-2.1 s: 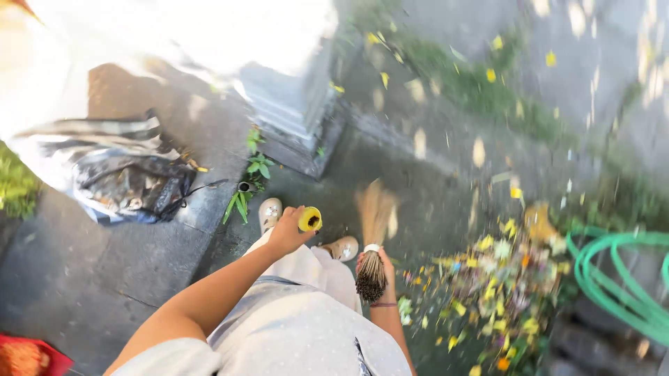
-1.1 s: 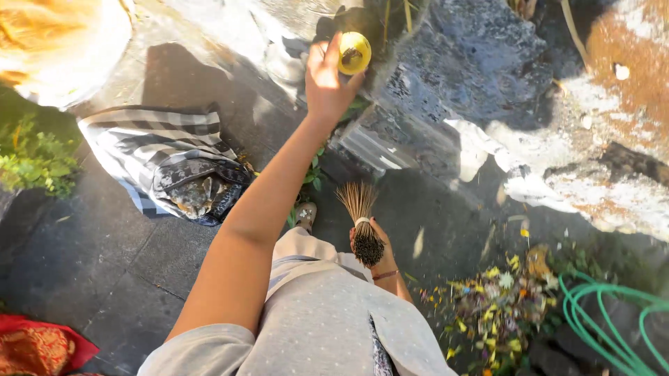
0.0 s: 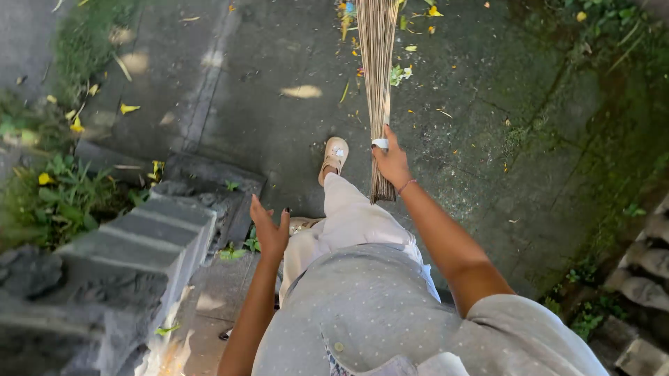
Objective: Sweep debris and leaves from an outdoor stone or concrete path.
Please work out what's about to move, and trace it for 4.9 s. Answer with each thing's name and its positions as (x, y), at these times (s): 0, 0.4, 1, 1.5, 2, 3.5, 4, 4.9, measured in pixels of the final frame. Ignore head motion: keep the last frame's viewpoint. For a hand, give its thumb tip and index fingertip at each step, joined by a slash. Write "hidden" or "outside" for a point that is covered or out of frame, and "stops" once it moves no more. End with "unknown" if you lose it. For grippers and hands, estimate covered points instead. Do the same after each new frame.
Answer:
stick broom with white band: (378, 89) (412, 94) (343, 178) (364, 64) (350, 31) outside outside (265, 69)
left hand: (288, 210)/(255, 193) (360, 142)/(348, 106) (286, 70)/(284, 47) (278, 44)/(267, 34) (275, 42)/(268, 29) (386, 28)/(372, 20) (377, 43)/(361, 37) (249, 125)/(230, 138)
right hand: (371, 151)/(388, 127) (396, 152)/(387, 154) (309, 163)/(307, 160) (313, 105)/(338, 114) (318, 58)/(341, 65) (415, 12)/outside (420, 35)/(417, 39) (311, 91)/(306, 86)

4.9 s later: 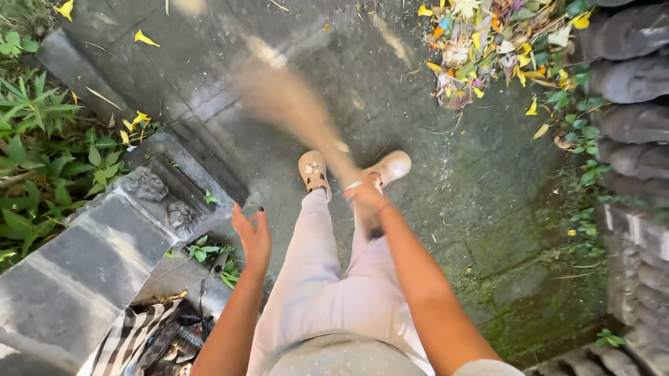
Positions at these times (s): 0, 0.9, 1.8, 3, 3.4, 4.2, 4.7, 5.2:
stick broom with white band: (316, 136) (347, 13) (339, 26) outside outside hidden hidden hidden
left hand: (262, 211)/(235, 203) (264, 154)/(234, 152) (208, 79)/(180, 60) outside outside unknown
right hand: (343, 194)/(343, 181) (344, 81)/(354, 71) (288, 95)/(325, 88) (430, 96)/(443, 69) outside unknown

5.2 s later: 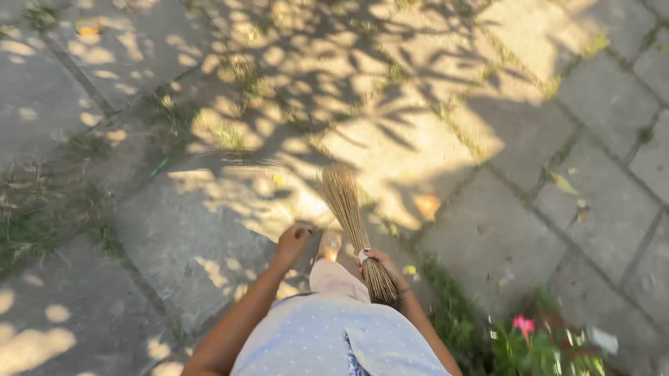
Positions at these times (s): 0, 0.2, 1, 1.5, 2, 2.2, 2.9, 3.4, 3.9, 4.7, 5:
stick broom with white band: (354, 232) (360, 146) outside outside outside outside outside outside outside outside outside
left hand: (311, 233)/(312, 230) (315, 184)/(317, 185) outside outside outside outside outside outside outside outside outside
right hand: (369, 252)/(362, 257) (374, 165)/(365, 173) outside/(392, 0) outside outside outside outside outside outside outside outside

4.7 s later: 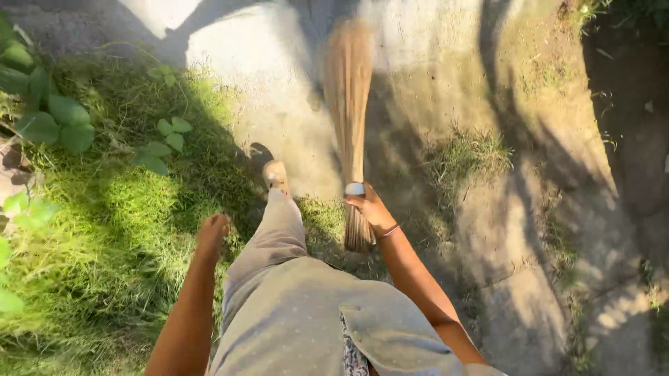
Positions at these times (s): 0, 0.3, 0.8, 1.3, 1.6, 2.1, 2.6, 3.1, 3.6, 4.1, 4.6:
stick broom with white band: (352, 136) (322, 67) outside outside outside outside outside outside outside outside outside
left hand: (228, 210)/(229, 211) (245, 87)/(242, 92) outside outside outside outside outside outside outside outside outside
right hand: (349, 196)/(352, 187) (342, 105)/(339, 100) outside outside outside outside outside outside outside outside outside

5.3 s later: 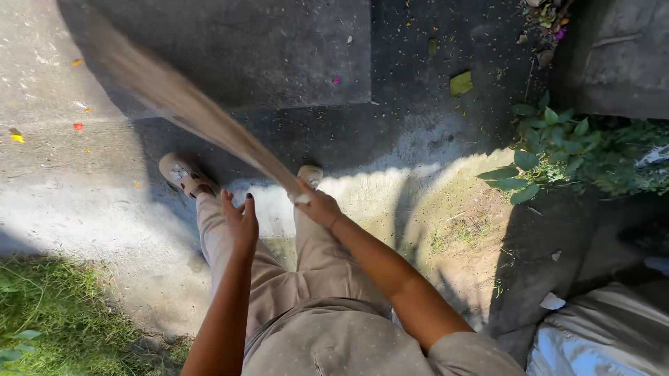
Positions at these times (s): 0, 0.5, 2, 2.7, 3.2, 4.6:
stick broom with white band: (222, 127) (431, 128) (100, 291) (198, 276) (352, 225) (493, 171)
left hand: (248, 197)/(223, 189) (271, 227)/(247, 213) (170, 328)/(169, 319) (170, 337)/(166, 327) (205, 324)/(196, 317) (361, 206)/(346, 197)
right hand: (300, 205)/(302, 176) (369, 188)/(398, 174) (150, 337)/(152, 305) (212, 330)/(227, 302) (340, 263)/(350, 252) (464, 209)/(480, 199)

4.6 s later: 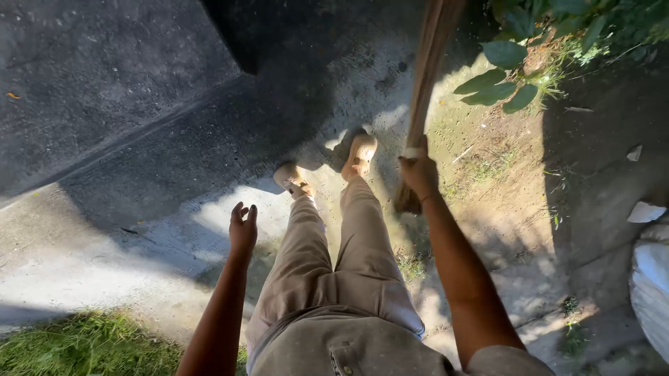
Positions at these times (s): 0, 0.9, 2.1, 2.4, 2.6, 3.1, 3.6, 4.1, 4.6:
stick broom with white band: (421, 99) (334, 30) outside outside outside outside outside hidden hidden
left hand: (256, 207)/(242, 201) (346, 134)/(324, 130) (221, 27)/(210, 38) outside outside outside outside unknown
right hand: (399, 164)/(420, 142) (375, 91)/(375, 68) outside outside outside outside unknown

